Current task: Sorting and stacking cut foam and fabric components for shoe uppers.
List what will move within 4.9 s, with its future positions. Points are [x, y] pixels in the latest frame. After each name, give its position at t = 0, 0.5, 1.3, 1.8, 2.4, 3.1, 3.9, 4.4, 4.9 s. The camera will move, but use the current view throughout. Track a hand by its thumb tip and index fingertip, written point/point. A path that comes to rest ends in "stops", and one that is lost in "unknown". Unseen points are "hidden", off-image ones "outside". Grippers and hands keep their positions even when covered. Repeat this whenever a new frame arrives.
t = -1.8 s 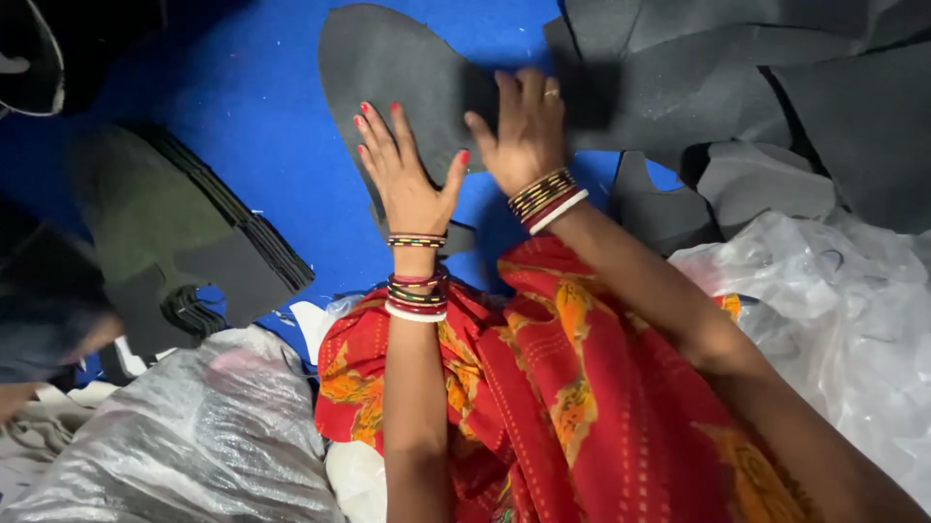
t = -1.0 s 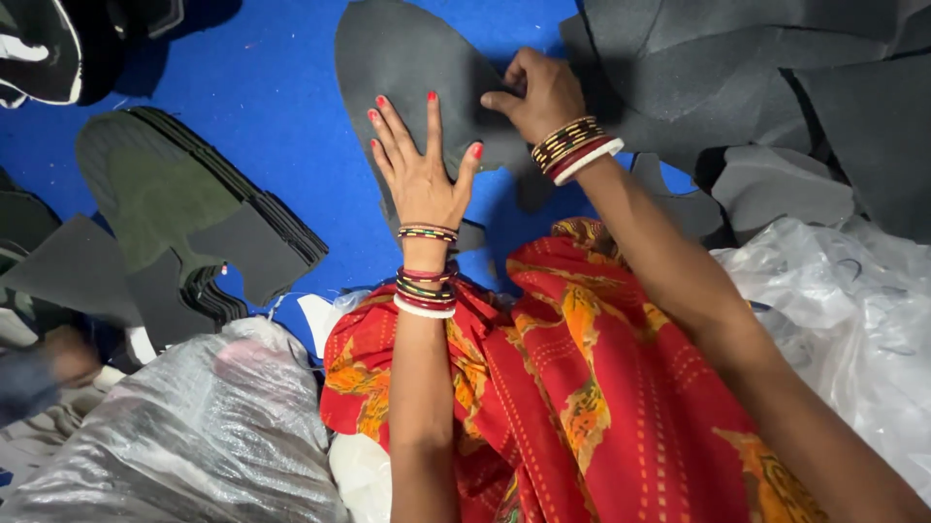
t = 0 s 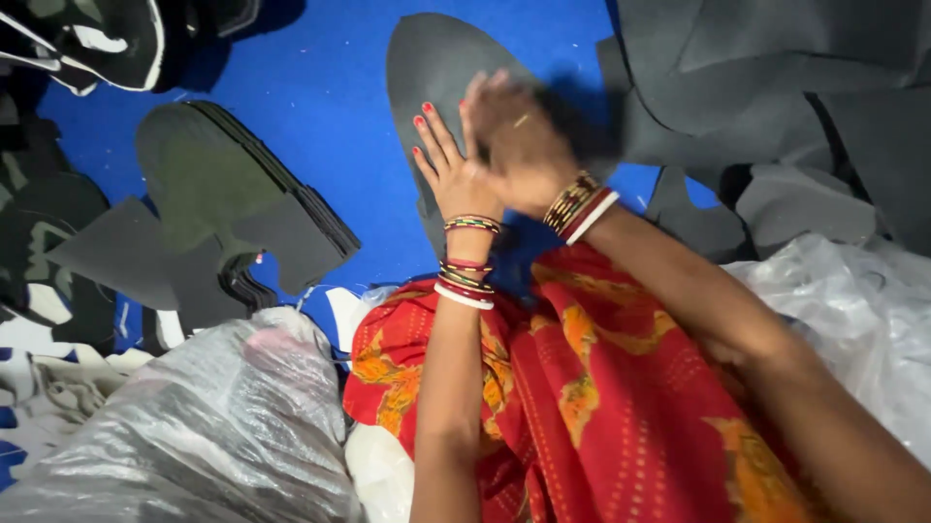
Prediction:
green and grey shoe upper: [221, 196] [221, 196] [221, 196] [221, 196] [221, 196] [229, 205] [158, 250] [455, 117] [460, 128]
left hand: [494, 152]/[457, 103] [508, 159]/[478, 124] [523, 163]/[444, 122] [529, 175]/[443, 134] [536, 166]/[462, 128] [231, 276]/[160, 295] [184, 297]/[144, 288] [419, 212]/[396, 210] [489, 203]/[393, 175]
right hand: [484, 147]/[492, 70] [433, 143]/[404, 100] [447, 110]/[429, 49] [418, 122]/[393, 74] [503, 75]/outside [595, 150]/[609, 109] [540, 193]/[533, 164] [544, 119]/[545, 86] [527, 162]/[538, 62]

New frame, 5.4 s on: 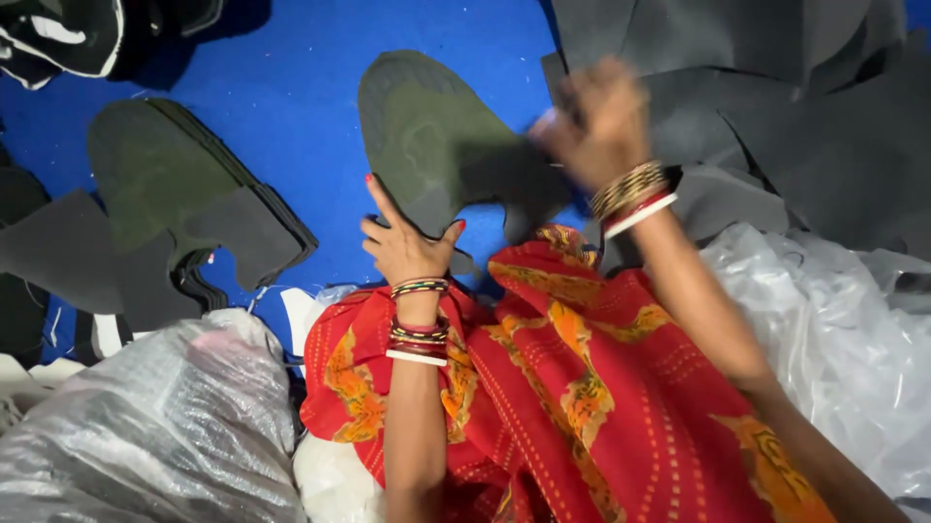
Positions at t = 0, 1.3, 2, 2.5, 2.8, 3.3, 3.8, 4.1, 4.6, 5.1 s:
dark grey rounded foam piece: hidden [426, 118] [435, 113] [448, 124] [442, 107] stops
left hand: [461, 230]/[360, 180] [395, 151]/[369, 120] [393, 165]/[387, 164] [390, 173]/[391, 173] [424, 181]/[414, 130] [458, 178]/[410, 133] [469, 180]/[426, 134] [488, 184]/[435, 153] [488, 188]/[438, 138] [503, 203]/[456, 165]
right hand: [539, 129]/[570, 82] [472, 104]/[469, 64] [506, 98]/[516, 70] [512, 102]/[513, 80] [459, 125]/[461, 105] [435, 183]/[450, 115] [408, 189]/[390, 133] [392, 135]/[362, 99] [407, 112]/[426, 46] [394, 170]/[368, 133]

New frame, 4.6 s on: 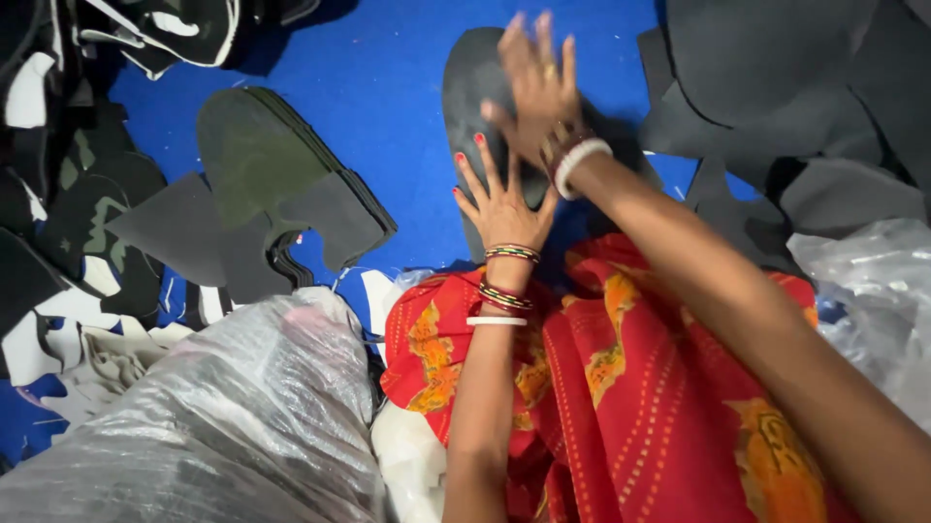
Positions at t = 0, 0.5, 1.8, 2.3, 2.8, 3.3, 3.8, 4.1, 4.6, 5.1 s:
green and grey shoe upper: [269, 177] [269, 177] [444, 196] [501, 144] [506, 120] [493, 120] [493, 120] [493, 120] hidden hidden
dark grey rounded foam piece: hidden hidden hidden hidden [724, 34] [723, 27] [597, 179] [521, 140] [500, 99] [499, 92]
left hand: [558, 182]/[508, 133] [572, 196]/[526, 159] [465, 299]/[424, 259] [455, 196]/[419, 162] [481, 194]/[429, 160] [518, 207]/[422, 158] [553, 211]/[554, 170] [460, 178]/[453, 156] [465, 144]/[439, 111] [462, 135]/[447, 109]
right hand: [479, 109]/[498, 44] [465, 167]/[441, 132] [432, 233]/[407, 198] [573, 146]/[567, 102] [589, 155]/[594, 101] [729, 47]/outside [610, 167]/[597, 105] [563, 130]/[565, 102] [535, 90]/[544, 42] [529, 79]/[537, 34]

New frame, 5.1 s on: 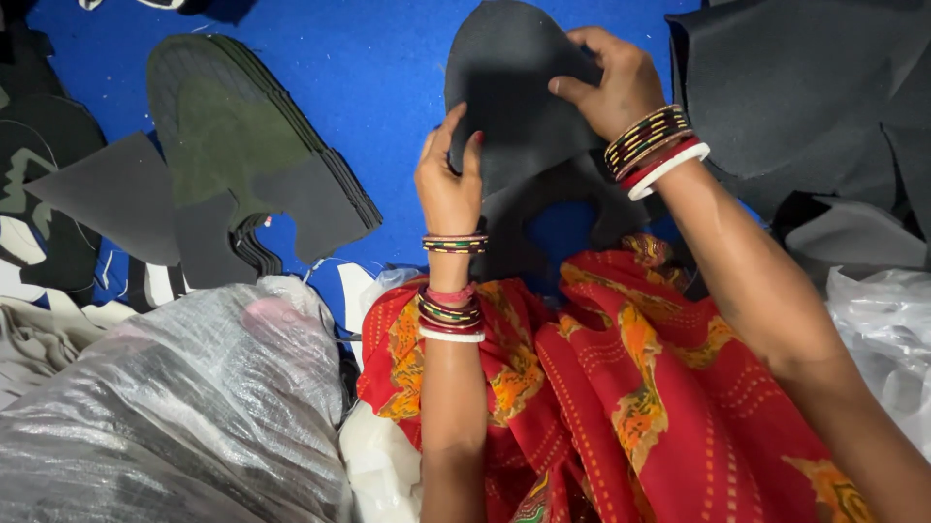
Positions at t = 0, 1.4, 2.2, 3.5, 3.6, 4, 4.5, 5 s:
dark grey rounded foam piece: [524, 94] [542, 92] [537, 101] [537, 81] stops
left hand: [474, 135]/[462, 104] [466, 166]/[456, 170] [459, 170]/[454, 174] [548, 163]/[504, 105] [550, 164]/[504, 106] [561, 163]/[519, 112] [556, 163]/[509, 100] [557, 176]/[498, 126]
right hand: [552, 83]/[569, 35] [601, 101]/[622, 91] [593, 108]/[609, 98] [502, 146]/[505, 82] [511, 114]/[519, 55] [466, 112]/[465, 39] unknown

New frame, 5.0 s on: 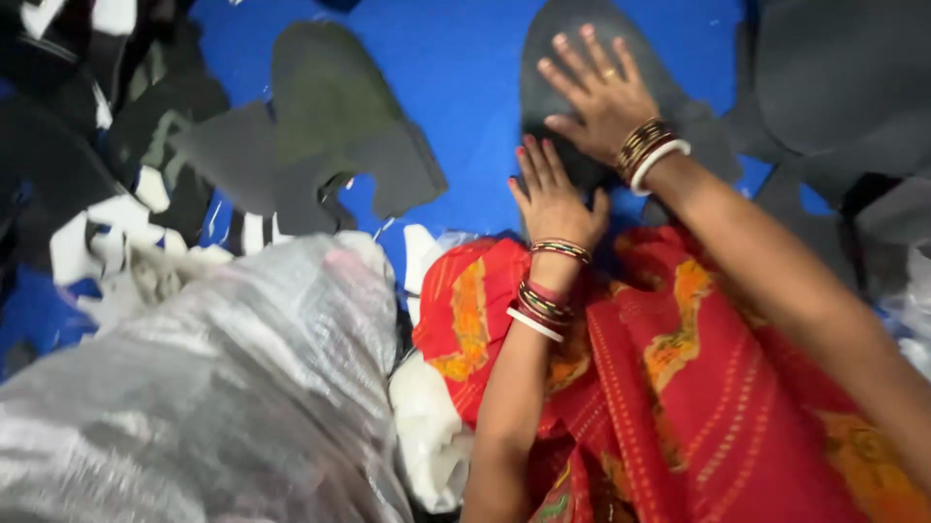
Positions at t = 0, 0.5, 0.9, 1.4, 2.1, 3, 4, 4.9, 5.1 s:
green and grey shoe upper: [337, 116] [327, 136] [295, 134] [550, 96] [562, 130] hidden hidden hidden hidden
dark grey rounded foam piece: [836, 73] [836, 73] [836, 73] [836, 73] [787, 81] [572, 108] [564, 100] stops
left hand: [596, 184]/[541, 138] [310, 186]/[253, 192] [302, 184]/[274, 161] [479, 188]/[453, 155] [556, 224]/[483, 155] [518, 164]/[504, 140] [513, 142]/[498, 102] [510, 152]/[482, 138] [509, 164]/[494, 156]
right hand: [538, 128]/[533, 66] [528, 139]/[522, 76] [525, 140]/[521, 76] [644, 122]/[649, 74] [781, 83]/[906, 37] [620, 125]/[629, 88] [597, 95]/[603, 53] [623, 98]/[656, 65] [632, 118]/[652, 89]

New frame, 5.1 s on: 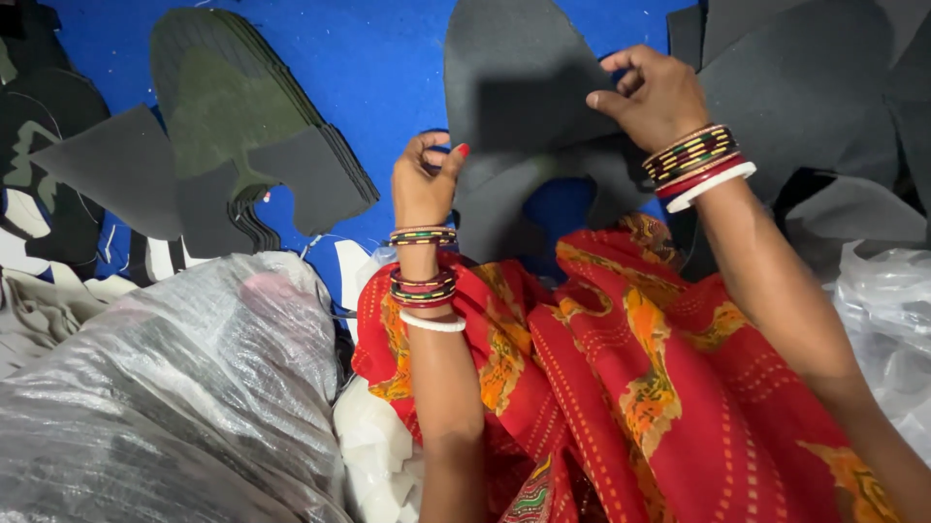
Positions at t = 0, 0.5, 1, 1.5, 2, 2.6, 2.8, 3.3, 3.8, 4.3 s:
left hand: [462, 150]/[445, 140] [463, 150]/[450, 154] [621, 157]/[584, 92] [542, 173]/[515, 123] [543, 179]/[519, 111] [556, 188]/[536, 121] [561, 190]/[539, 136] [562, 188]/[544, 116] [402, 141]/[354, 128] [451, 120]/[373, 92]
right hand: [593, 100]/[614, 67] [594, 99]/[618, 89] [556, 141]/[557, 88] [517, 167]/[521, 105] [547, 143]/[565, 79] [554, 133]/[576, 63] [489, 133]/[468, 86] [501, 58]/outside [528, 107]/[524, 32] [521, 67]/outside

